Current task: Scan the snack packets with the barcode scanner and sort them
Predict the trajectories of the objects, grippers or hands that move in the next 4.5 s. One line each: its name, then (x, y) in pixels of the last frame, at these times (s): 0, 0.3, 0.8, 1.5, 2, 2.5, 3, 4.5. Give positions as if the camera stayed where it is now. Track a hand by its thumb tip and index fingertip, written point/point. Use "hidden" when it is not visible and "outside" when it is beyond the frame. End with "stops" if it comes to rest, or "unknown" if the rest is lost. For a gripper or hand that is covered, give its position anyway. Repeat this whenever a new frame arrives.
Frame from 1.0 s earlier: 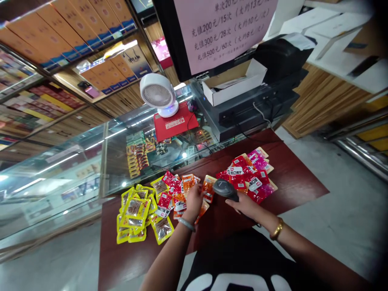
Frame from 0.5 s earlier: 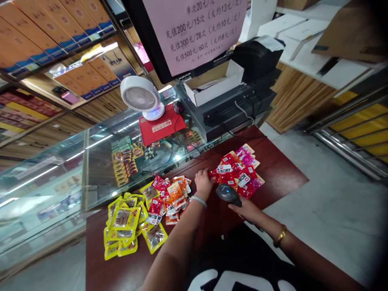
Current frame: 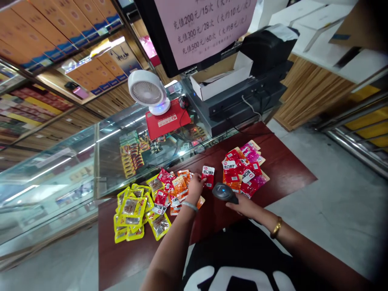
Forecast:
black barcode scanner: (224, 193) (221, 194) (239, 191) (229, 190) (218, 197) (231, 192) (219, 194) (233, 202)
red and white snack packet: (208, 176) (184, 183) (177, 181) (177, 181) hidden hidden hidden hidden
red and white snack packet: (230, 170) (230, 170) (231, 167) (210, 175) (185, 183) (187, 176) stops
orange snack packet: hidden hidden hidden (218, 175) (218, 175) (218, 176) (202, 185) hidden
left hand: (204, 179)/(202, 179) (182, 186)/(178, 184) (230, 169)/(224, 167) (203, 172)/(203, 174) (180, 181)/(177, 180) (214, 170)/(214, 171) (196, 178)/(197, 179) (217, 188)/(215, 184)
right hand: (226, 204)/(223, 195) (223, 206)/(220, 197) (238, 201)/(238, 197) (230, 202)/(230, 196) (221, 209)/(219, 200) (231, 202)/(230, 196) (221, 205)/(219, 196) (235, 214)/(233, 205)

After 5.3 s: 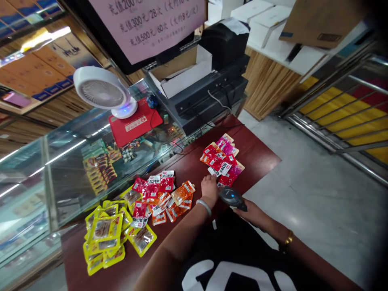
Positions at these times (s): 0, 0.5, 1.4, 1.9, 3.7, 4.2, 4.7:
black barcode scanner: (232, 197) (230, 192) (219, 188) (211, 182) (215, 187) (222, 182) (217, 186)
red and white snack packet: (221, 184) (212, 189) hidden hidden hidden hidden hidden
red and white snack packet: (215, 167) (215, 167) (202, 165) (196, 179) hidden hidden hidden
red and white snack packet: (226, 167) (226, 167) (226, 167) (226, 167) (191, 176) (186, 200) (186, 200)
orange snack packet: hidden hidden hidden hidden (208, 159) (205, 169) (203, 171)
left hand: (223, 186)/(216, 179) (213, 194)/(207, 189) (206, 168)/(196, 165) (199, 184)/(193, 180) (193, 177)/(186, 169) (200, 170)/(202, 157) (200, 175)/(197, 163)
right hand: (233, 210)/(230, 202) (230, 203)/(229, 195) (219, 200)/(218, 192) (211, 192)/(209, 184) (217, 197)/(214, 189) (222, 191)/(220, 185) (217, 196)/(216, 189)

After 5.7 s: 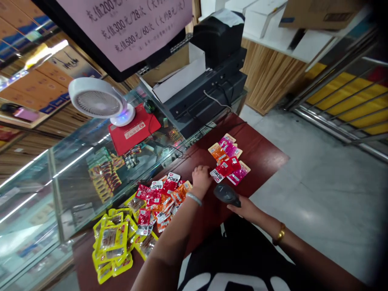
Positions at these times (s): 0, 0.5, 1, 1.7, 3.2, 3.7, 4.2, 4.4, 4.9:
black barcode scanner: (226, 195) (227, 185) (214, 191) (223, 185) (232, 182) (239, 189) (236, 186) (235, 185) (216, 192)
red and white snack packet: (219, 173) (210, 180) (194, 193) (197, 192) hidden hidden hidden hidden hidden
orange snack packet: (216, 151) (216, 151) (216, 151) (212, 166) (200, 175) stops
red and white snack packet: (232, 165) (232, 165) (232, 165) (232, 165) (215, 175) (190, 192) (190, 192) (190, 192) hidden
magenta snack packet: (239, 172) (239, 172) (239, 172) (239, 172) (239, 172) (239, 172) (229, 174) (219, 178) (190, 184)
left hand: (213, 178)/(208, 169) (207, 184)/(204, 177) (191, 184)/(185, 177) (205, 163)/(207, 165) (211, 180)/(207, 173) (224, 174)/(217, 168) (226, 181)/(219, 175) (217, 186)/(210, 180) (191, 184)/(184, 177)
right hand: (227, 206)/(225, 197) (227, 196)/(226, 189) (216, 203)/(214, 194) (224, 195)/(221, 187) (232, 192)/(230, 186) (239, 200)/(237, 194) unknown

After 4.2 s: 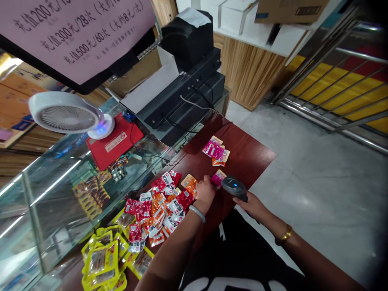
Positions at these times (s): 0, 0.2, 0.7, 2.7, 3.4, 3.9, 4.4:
black barcode scanner: (225, 191) (224, 190) (205, 200) hidden (207, 191) (200, 196) (192, 201)
magenta snack packet: (218, 179) (208, 184) (178, 195) hidden hidden hidden hidden
orange snack packet: (222, 158) (222, 158) (222, 158) (218, 163) (193, 181) (191, 182) (189, 184)
magenta snack packet: (212, 146) (212, 146) (212, 146) (212, 146) (212, 146) (210, 151) (184, 193)
left hand: (216, 186)/(209, 180) (207, 192)/(200, 186) (180, 193)/(173, 187) (214, 171)/(207, 168) (186, 177)/(181, 173) (210, 158)/(203, 153) (183, 204)/(177, 197)

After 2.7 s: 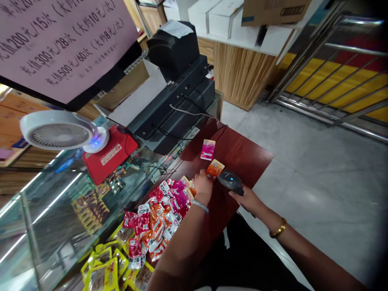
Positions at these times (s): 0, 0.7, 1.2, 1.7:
black barcode scanner: hidden (205, 199) (198, 205) (190, 211)
orange snack packet: (215, 169) (190, 190) (188, 191) (186, 193)
magenta snack packet: (208, 150) (208, 150) (207, 156) (183, 202)
left hand: (212, 177)/(205, 174) (183, 186)/(178, 182) (207, 163)/(199, 159) (182, 214)/(176, 207)

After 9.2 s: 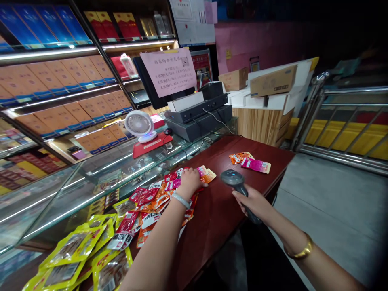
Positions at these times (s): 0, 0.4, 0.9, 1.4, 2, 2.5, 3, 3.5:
black barcode scanner: (233, 180) (231, 181) (231, 180) (228, 174) (229, 177) (230, 179) (224, 183) (217, 187)
magenta snack packet: (201, 171) (200, 169) (199, 169) (210, 168) (231, 167) stops
orange snack packet: (208, 177) (208, 177) (208, 177) (208, 177) (211, 177) (217, 166) (222, 170) (222, 170)
left hand: (207, 185)/(197, 175) (200, 176)/(192, 169) (200, 176)/(192, 167) (212, 174)/(208, 165) (213, 184)/(202, 177) (217, 174)/(211, 166) (179, 190)/(179, 180) (184, 186)/(178, 175)
right hand: (232, 191)/(234, 193) (229, 193)/(232, 193) (230, 193)/(232, 193) (226, 185)/(228, 187) (228, 189)/(229, 190) (229, 192)/(231, 194) (224, 197)/(225, 196) (218, 200)/(221, 200)

